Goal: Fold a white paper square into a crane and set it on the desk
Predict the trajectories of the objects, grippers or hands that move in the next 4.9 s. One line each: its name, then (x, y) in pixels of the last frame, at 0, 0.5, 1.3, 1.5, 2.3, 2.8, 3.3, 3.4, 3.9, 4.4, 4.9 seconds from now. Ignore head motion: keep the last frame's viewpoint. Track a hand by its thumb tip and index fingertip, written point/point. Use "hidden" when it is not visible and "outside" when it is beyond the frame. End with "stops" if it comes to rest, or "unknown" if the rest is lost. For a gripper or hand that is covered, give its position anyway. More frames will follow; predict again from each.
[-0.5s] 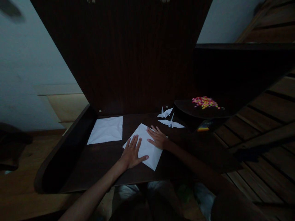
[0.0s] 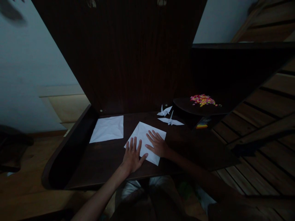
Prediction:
creased white paper square: (146, 142) (146, 143) (145, 149) (131, 134) (107, 128) stops
left hand: (146, 156)/(141, 141) (137, 162)/(133, 147) (138, 142)/(136, 140) (123, 131)/(122, 132) (104, 137)/(110, 132) (105, 134)/(109, 129) (107, 138)/(112, 133) (107, 139)/(112, 133) (110, 128)/(110, 126) (119, 128)/(111, 122) (117, 126)/(111, 122)
right hand: (146, 147)/(145, 135) (158, 144)/(161, 130) (163, 142)/(165, 131) (163, 141)/(164, 132) (163, 142)/(162, 135) (163, 142)/(161, 137) (163, 142)/(161, 137) (163, 142)/(161, 137) (163, 142)/(161, 138) (163, 142)/(161, 139) (163, 142)/(161, 140)

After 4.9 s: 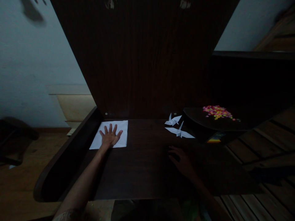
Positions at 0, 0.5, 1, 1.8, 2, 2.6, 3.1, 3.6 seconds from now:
white origami crane paper: (179, 133) (179, 133) (178, 133) (161, 143) (157, 145) (150, 138) (150, 140) (151, 140)
left hand: (121, 131)/(115, 125) (125, 134)/(116, 125) (127, 135)/(123, 128) (143, 139)/(143, 133) (152, 142)/(151, 135) (148, 136)/(146, 134) stops
right hand: (170, 155)/(168, 152) (171, 153)/(169, 151) (179, 138)/(182, 131) (169, 138)/(165, 137) (163, 139)/(161, 138) (162, 138)/(161, 137) (156, 144)/(157, 145) (156, 148)/(152, 147)

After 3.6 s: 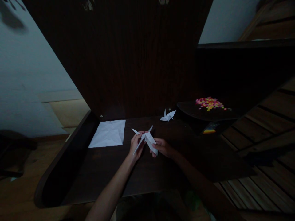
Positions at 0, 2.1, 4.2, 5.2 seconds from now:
white origami crane paper: (147, 138) (155, 140) (151, 143) (156, 143)
left hand: (142, 133)/(143, 133) (147, 142)/(150, 134) (151, 144)/(148, 140) (158, 154)/(156, 138)
right hand: (152, 145)/(149, 145) (156, 140)/(153, 145) unknown

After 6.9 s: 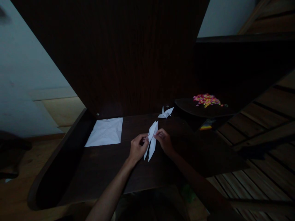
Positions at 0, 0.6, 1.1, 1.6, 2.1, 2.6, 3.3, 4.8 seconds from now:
white origami crane paper: (152, 139) (150, 143) (152, 147) (150, 144) (147, 143) (149, 140) (148, 138) (147, 134)
left hand: (148, 139)/(149, 137) (149, 143)/(147, 140) (153, 145)/(150, 145) (149, 139)/(148, 142) (144, 136)/(142, 134) (150, 142)/(146, 134) (143, 137)/(145, 133) (140, 136)/(142, 131)
right hand: (154, 135)/(157, 136) (154, 138)/(158, 138) (155, 140)/(157, 138) (155, 140)/(159, 135) (151, 139)/(155, 136) (152, 138)/(152, 136) stops

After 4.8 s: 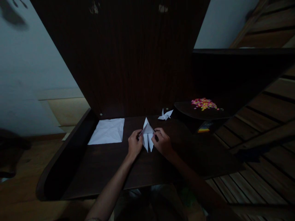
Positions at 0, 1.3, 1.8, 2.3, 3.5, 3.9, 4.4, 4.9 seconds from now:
white origami crane paper: (147, 134) (151, 135) (148, 134) (140, 134) (154, 133) (152, 133) stops
left hand: (141, 135)/(143, 131) (142, 131)/(144, 130) (144, 135)/(143, 126) (142, 133)/(142, 132) (148, 134)/(147, 130) (149, 134)/(148, 131) (153, 138)/(148, 130) (152, 137)/(146, 131)
right hand: (155, 135)/(153, 136) (156, 135)/(154, 126) (154, 136)/(154, 128) (150, 136)/(149, 129) (159, 132)/(158, 128) (153, 138)/(155, 129) (154, 138)/(154, 128) (154, 138)/(152, 127)

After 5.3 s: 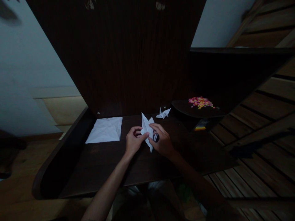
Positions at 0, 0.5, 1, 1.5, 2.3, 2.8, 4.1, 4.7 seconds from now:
white origami crane paper: (148, 131) (148, 131) (150, 133) (150, 133) (150, 129) (149, 139) (148, 140) (147, 141)
left hand: (148, 134)/(143, 129) (145, 130)/(143, 130) (143, 132)/(143, 132) (145, 133)/(145, 133) (139, 128)/(140, 129) (135, 126)/(135, 128) (149, 135)/(149, 130) (142, 137)/(138, 129)
right hand: (150, 137)/(148, 125) (150, 137)/(146, 127) (150, 134)/(151, 124) (154, 133)/(151, 127) (158, 129)/(156, 130) (160, 126)/(160, 126) (142, 151)/(143, 132) (152, 148)/(155, 133)

